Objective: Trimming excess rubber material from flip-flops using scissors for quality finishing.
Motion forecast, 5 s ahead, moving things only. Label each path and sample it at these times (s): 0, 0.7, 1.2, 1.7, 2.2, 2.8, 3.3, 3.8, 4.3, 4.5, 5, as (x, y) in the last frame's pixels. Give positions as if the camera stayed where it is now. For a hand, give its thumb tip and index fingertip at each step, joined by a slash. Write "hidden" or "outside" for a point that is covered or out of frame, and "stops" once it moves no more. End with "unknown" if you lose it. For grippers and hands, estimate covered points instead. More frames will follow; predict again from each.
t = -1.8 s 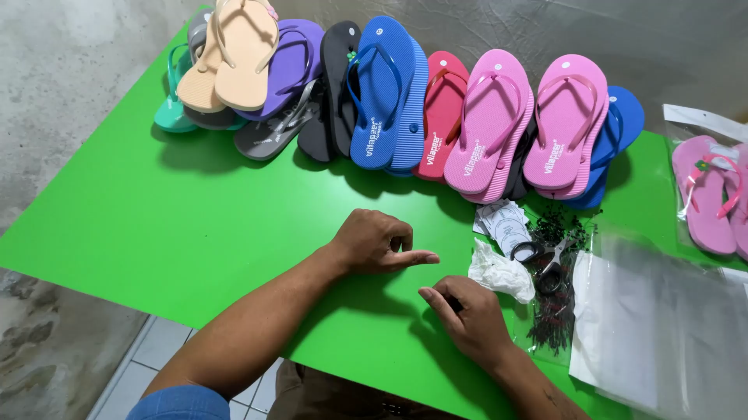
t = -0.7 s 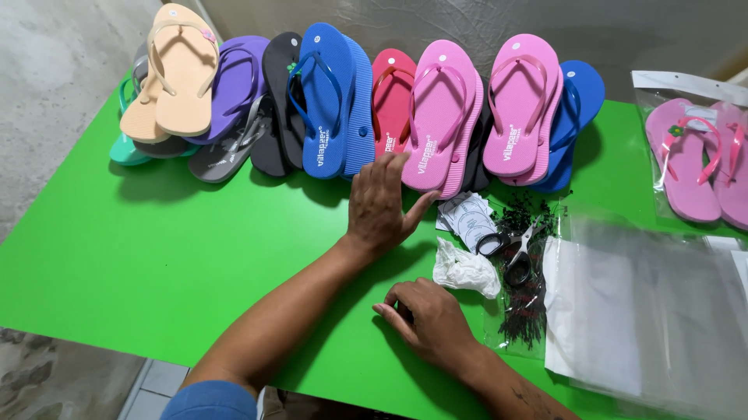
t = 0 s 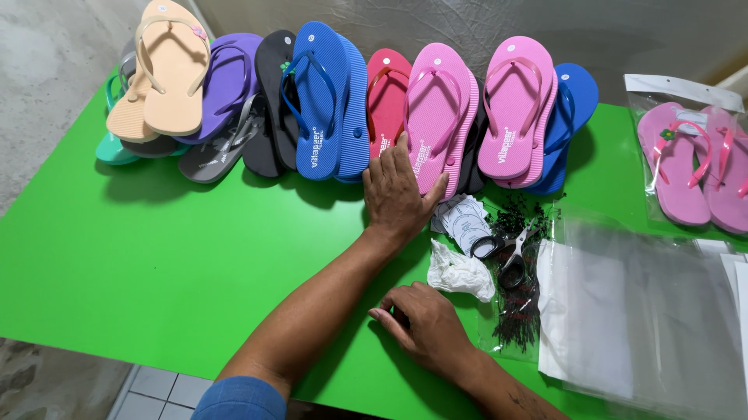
pink flip-flop: (434, 117) (428, 112) (427, 111) (542, 151) (573, 200) (543, 207) (510, 207) (479, 217) (482, 216) (469, 218) (463, 229)
pink flip-flop: (462, 146) (462, 146) (462, 146) (462, 146) (438, 123) (406, 121) (392, 150) (408, 178) (417, 203) (409, 205) (348, 171)
left hand: (447, 174)/(401, 134) (451, 177)/(400, 134) (443, 173)/(399, 134) (498, 242)/(474, 175) (471, 200)/(434, 148) (400, 167)/(380, 130) (386, 227)/(371, 186) (406, 260)/(395, 218) (418, 283)/(410, 236) (419, 275)/(410, 239) (346, 198)/(346, 180)
right hand: (373, 315)/(387, 312) (369, 317)/(387, 315) (369, 318)/(387, 315) (522, 246)/(549, 214) (531, 237)/(549, 229) (515, 240)/(523, 230) (511, 240)/(504, 230) (484, 247)/(469, 261) (486, 256)/(471, 277) (473, 247)/(457, 273) (480, 263)/(473, 255)

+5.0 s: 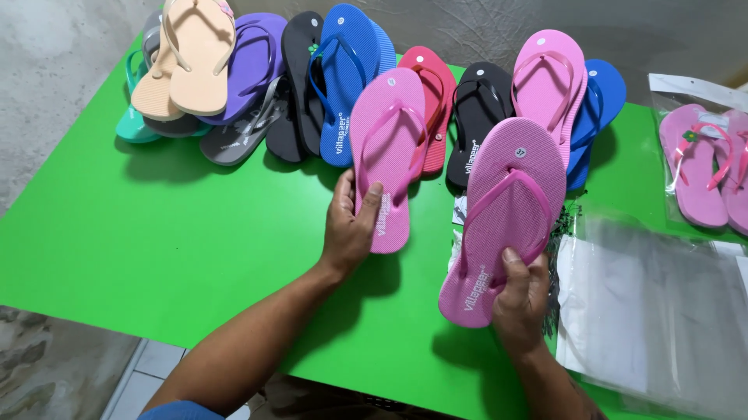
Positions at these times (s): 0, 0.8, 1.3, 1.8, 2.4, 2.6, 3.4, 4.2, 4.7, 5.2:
pink flip-flop: (506, 219) (455, 221) (411, 242) (419, 251) (412, 252) (411, 226) (423, 212) (420, 207) (418, 223) (404, 227)
pink flip-flop: (387, 157) (299, 107) (291, 129) stops
left hand: (377, 185)/(376, 167) (313, 143)/(274, 116) (399, 190)/(402, 182) (404, 197)/(407, 184) (397, 197)/(388, 182) (384, 186)/(380, 173) (389, 190)/(389, 166) (390, 194)/(400, 166) (346, 184)/(387, 177) (372, 187)/(384, 169)
right hand: (510, 255)/(500, 247) (455, 260)/(473, 222) (475, 252)/(485, 232) (448, 264)/(458, 255) (499, 237)/(506, 236) (491, 237)/(504, 241) (455, 262)/(477, 236) (424, 285)/(447, 251) (407, 301)/(457, 243) (407, 299)/(443, 237)

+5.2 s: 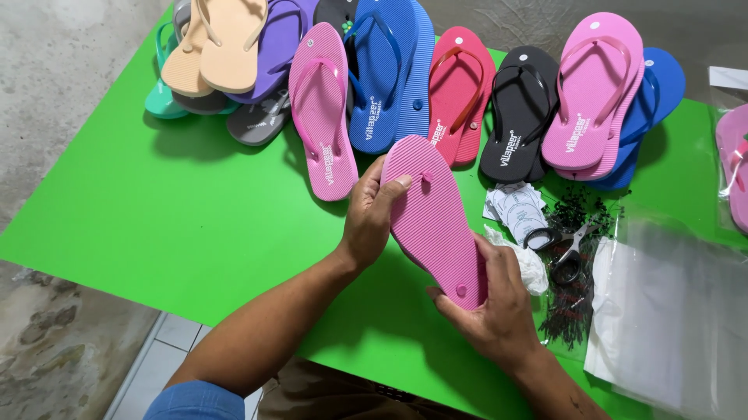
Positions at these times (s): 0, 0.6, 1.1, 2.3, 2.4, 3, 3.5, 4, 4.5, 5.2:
pink flip-flop: (432, 219) (430, 232) (433, 236) (428, 252) (432, 248) (432, 248) (432, 248) (442, 272) (479, 298) (433, 253)
black-handled scissors: (567, 249) (567, 249) (567, 249) (597, 234) (618, 234) (498, 266) (485, 251) (508, 244) (541, 245) (499, 253)
left hand: (404, 176)/(418, 157) (407, 166)/(397, 148) (398, 161)/(409, 155) (409, 183)/(394, 142) (420, 188)/(389, 140) (481, 279)/(486, 274) (480, 267)/(473, 266) (434, 207)/(426, 193) (473, 253)/(480, 216) (430, 207)/(415, 164)
right hand: (432, 293)/(474, 232) (437, 296)/(452, 238) (440, 300)/(470, 238) (574, 246)/(579, 260) (584, 255)/(588, 271) (510, 281)/(498, 301) (477, 265)/(498, 258) (484, 265)/(499, 264) (498, 256)/(526, 245) (501, 284)/(526, 285)

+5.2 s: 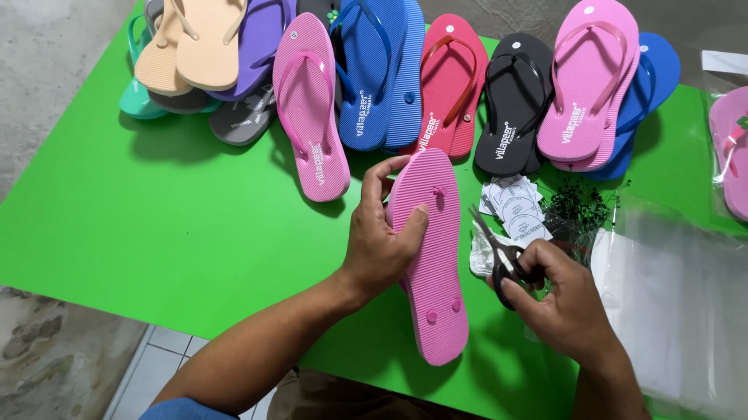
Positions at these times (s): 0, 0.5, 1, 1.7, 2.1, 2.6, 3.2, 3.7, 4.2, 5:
pink flip-flop: (431, 254) (440, 261) (445, 267) (436, 258) (427, 259) (403, 281) (421, 271) (414, 269) (386, 284) (383, 284)
black-handled scissors: (499, 252) (477, 253) (476, 262) (520, 263) (498, 248) (505, 243) (495, 251) (480, 257) (480, 278) (498, 265)
left hand: (427, 208)/(410, 163) (433, 221)/(418, 171) (438, 228)/(418, 176) (428, 213)/(408, 169) (414, 207)/(409, 166) (418, 192)/(434, 185) (440, 218)/(430, 179) (444, 215)/(429, 180) (440, 254)/(451, 211) (438, 250)/(449, 213)
right hand: (501, 283)/(526, 284) (482, 284)/(508, 283) (475, 294)/(509, 300) (527, 296)/(510, 300) (495, 272)/(499, 280) (494, 268)/(505, 277) (494, 276)/(518, 270) (485, 285)/(510, 277) (491, 305)/(519, 300) (503, 287)/(509, 275)

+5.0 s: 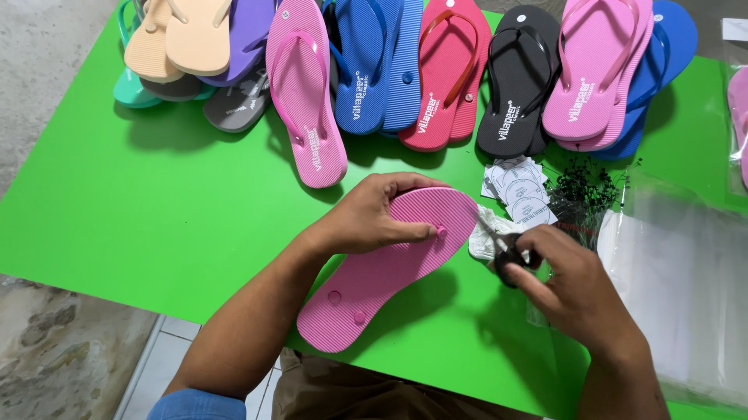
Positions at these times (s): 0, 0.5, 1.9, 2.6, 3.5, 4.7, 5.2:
pink flip-flop: (383, 268) (380, 277) (379, 276) (383, 278) (405, 237) (471, 198) (488, 199)
black-handled scissors: (503, 247) (491, 245) (494, 244) (487, 265) (551, 237) (641, 217) (673, 211)
left hand: (439, 233)/(450, 194) (425, 206)/(446, 178) (427, 216)/(448, 192) (439, 254)/(460, 206) (405, 169)/(408, 142) (403, 160)/(392, 137) (397, 150)/(398, 118)
right hand: (507, 270)/(514, 258) (497, 270)/(527, 251) (490, 269)/(522, 252) (484, 301)/(523, 275) (527, 250)/(543, 258) (569, 230)/(604, 219) (603, 221)/(622, 210)

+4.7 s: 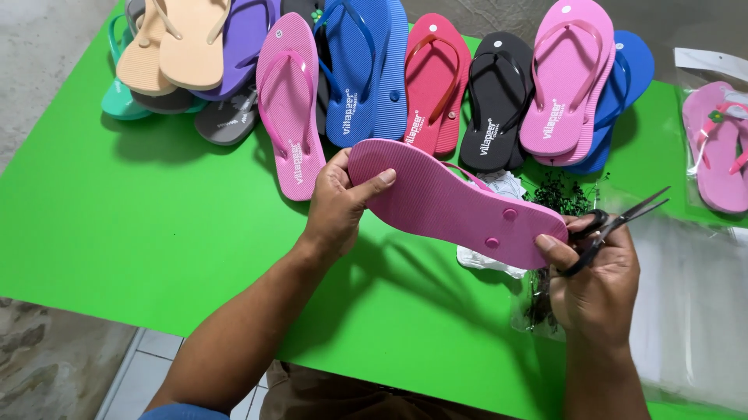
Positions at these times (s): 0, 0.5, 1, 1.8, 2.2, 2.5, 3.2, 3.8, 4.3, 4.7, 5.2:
pink flip-flop: (456, 210) (472, 211) (472, 217) (500, 231) (517, 242) (463, 205) (447, 215) (439, 213) (446, 220) (472, 194) (464, 201)
black-handled scissors: (610, 228) (637, 222) (640, 220) (648, 240) (662, 247) (594, 239) (558, 240) (544, 246) (551, 244) (567, 244) (555, 244)
left hand: (391, 174)/(381, 153) (386, 164)/(386, 135) (399, 174)/(401, 165) (418, 218)/(403, 236) (429, 220)/(454, 223) (386, 185)/(398, 172) (406, 169)/(404, 157) (401, 163)/(396, 148) (418, 190)/(422, 180) (441, 217)/(436, 178) (452, 253)/(447, 187)
right hand: (546, 240)/(578, 230) (577, 231)/(593, 221) (580, 229)/(593, 221) (644, 221)/(607, 224) (659, 246)/(625, 238) (528, 257)/(545, 233) (491, 261)/(517, 239) (482, 266)/(510, 244) (491, 263)/(511, 244) (497, 247)/(532, 237) (492, 248)/(526, 237)

